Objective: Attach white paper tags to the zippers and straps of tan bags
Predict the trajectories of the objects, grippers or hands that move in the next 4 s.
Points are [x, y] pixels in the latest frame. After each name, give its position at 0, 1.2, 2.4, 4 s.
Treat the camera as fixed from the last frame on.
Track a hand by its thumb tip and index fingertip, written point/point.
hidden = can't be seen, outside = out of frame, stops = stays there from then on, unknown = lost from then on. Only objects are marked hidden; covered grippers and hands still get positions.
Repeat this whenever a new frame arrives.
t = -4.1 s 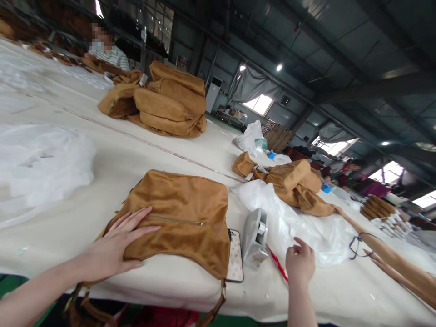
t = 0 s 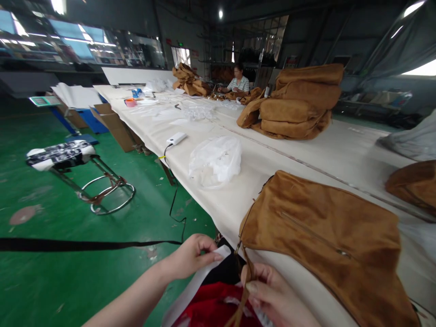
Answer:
white paper strip: [201, 275] [163, 284] [181, 288] [208, 258]
left hand: [223, 256]/[214, 264] [191, 268]/[188, 270] [206, 283]/[203, 287] [211, 255]/[208, 261]
right hand: [248, 280]/[246, 282] [227, 285]/[228, 282] [232, 260]/[231, 261] unknown

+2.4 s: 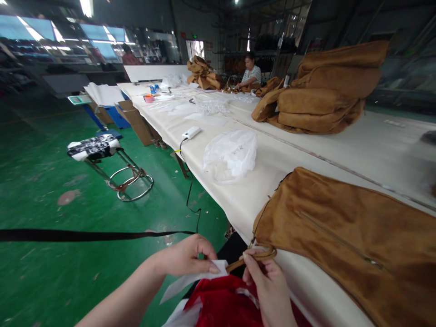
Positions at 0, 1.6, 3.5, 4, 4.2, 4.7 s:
white paper strip: [198, 275] [222, 250] [224, 256] [223, 252] [222, 251] [220, 260]
left hand: [221, 274]/[217, 277] [225, 248]/[222, 253] [231, 253]/[224, 255] unknown

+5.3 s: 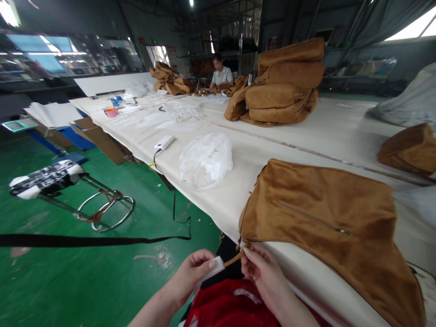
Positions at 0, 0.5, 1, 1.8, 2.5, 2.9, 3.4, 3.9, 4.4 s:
white paper strip: [211, 269] [209, 279] [224, 267] [227, 270] [233, 257] [235, 249] [237, 243] stops
left hand: [217, 263]/[214, 265] [224, 272]/[224, 282] [231, 262]/[219, 279] [243, 253]/[239, 271] [238, 249]/[234, 268] [236, 245]/[236, 261] [234, 240]/[236, 253] stops
right hand: [244, 248]/[243, 254] [244, 249]/[241, 251] [237, 251]/[238, 265] [236, 256]/[234, 257] [239, 243]/[238, 249] [241, 243]/[243, 250] [242, 241]/[243, 250] [240, 239]/[244, 251] [239, 244]/[238, 251]

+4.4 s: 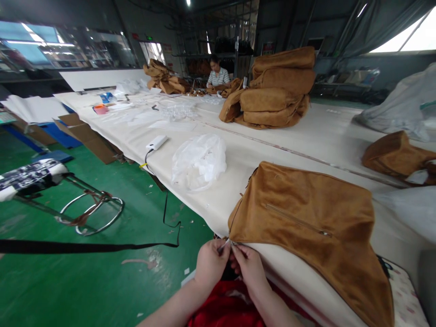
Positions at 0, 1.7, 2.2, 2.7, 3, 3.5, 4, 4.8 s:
white paper strip: [228, 243] hidden hidden [227, 247] [228, 248] [228, 247] [225, 255] [228, 259]
piece of clear tape: hidden outside outside [343, 278] [232, 252] [229, 253] hidden hidden
right hand: [231, 246]/[230, 253] outside outside [343, 294]/[340, 300] [229, 253]/[232, 264] [229, 257]/[229, 265] [227, 256]/[224, 264] [228, 260]/[230, 271]

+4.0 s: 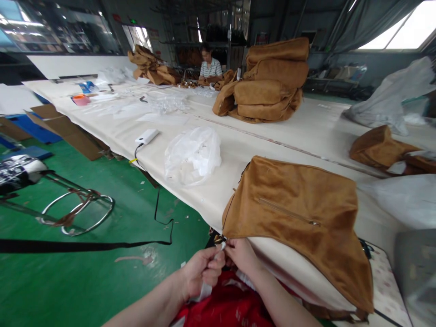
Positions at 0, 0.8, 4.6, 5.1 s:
tan suede bag: [292, 207] [292, 207] [256, 194] [264, 217]
white paper strip: hidden hidden outside [254, 252]
left hand: [225, 247]/[217, 262] [219, 256]/[225, 258] [254, 228]/[258, 226] [251, 241]/[255, 263]
right hand: [223, 248]/[221, 256] [224, 252]/[226, 263] outside unknown

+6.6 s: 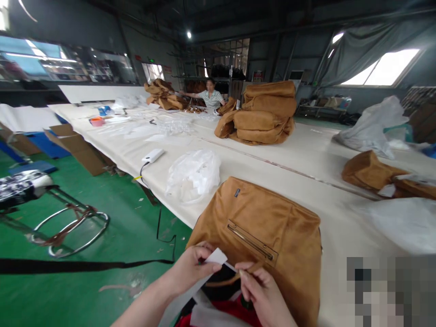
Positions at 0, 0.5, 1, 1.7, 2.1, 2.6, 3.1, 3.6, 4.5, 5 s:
white paper strip: [203, 275] [204, 278] [206, 287] [221, 282] [227, 282] [239, 273] [257, 260] [257, 257] [261, 258] [262, 255]
left hand: [224, 267]/[216, 275] [213, 284]/[208, 297] [214, 298]/[211, 305] [231, 291]/[219, 297] [240, 274]/[221, 285] [246, 264]/[234, 279] [261, 257]/[248, 273] [264, 254]/[251, 271] [262, 252]/[259, 264] [258, 257]/[259, 261]
right hand: [243, 271]/[237, 269] [264, 268]/[260, 269] [247, 270]/[243, 271] [236, 277]/[233, 273] [245, 266]/[245, 287] [264, 272]/[255, 268] [271, 273]/[265, 256] [271, 274]/[263, 256] [268, 262]/[257, 267] [265, 256]/[258, 269]

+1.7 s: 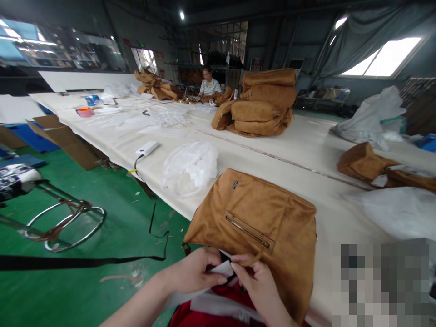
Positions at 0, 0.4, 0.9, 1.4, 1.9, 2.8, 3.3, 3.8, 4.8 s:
white paper strip: [219, 271] [225, 271] [237, 262] [254, 250] [254, 246] [258, 247] [259, 245] [259, 247] [259, 252]
left hand: [229, 279]/[217, 285] [237, 263]/[219, 274] [243, 254]/[232, 267] [258, 246]/[246, 261] [261, 243]/[248, 260] [259, 242]/[256, 253] [255, 246]/[256, 250] [251, 260]/[259, 250] [254, 255]/[254, 265]
right hand: [233, 266]/[231, 262] [243, 255]/[243, 275] [261, 260]/[252, 257] [267, 261]/[262, 245] [267, 261]/[260, 245] [265, 251]/[254, 255] [262, 245]/[255, 258] [262, 247]/[259, 263] [265, 251]/[260, 258]

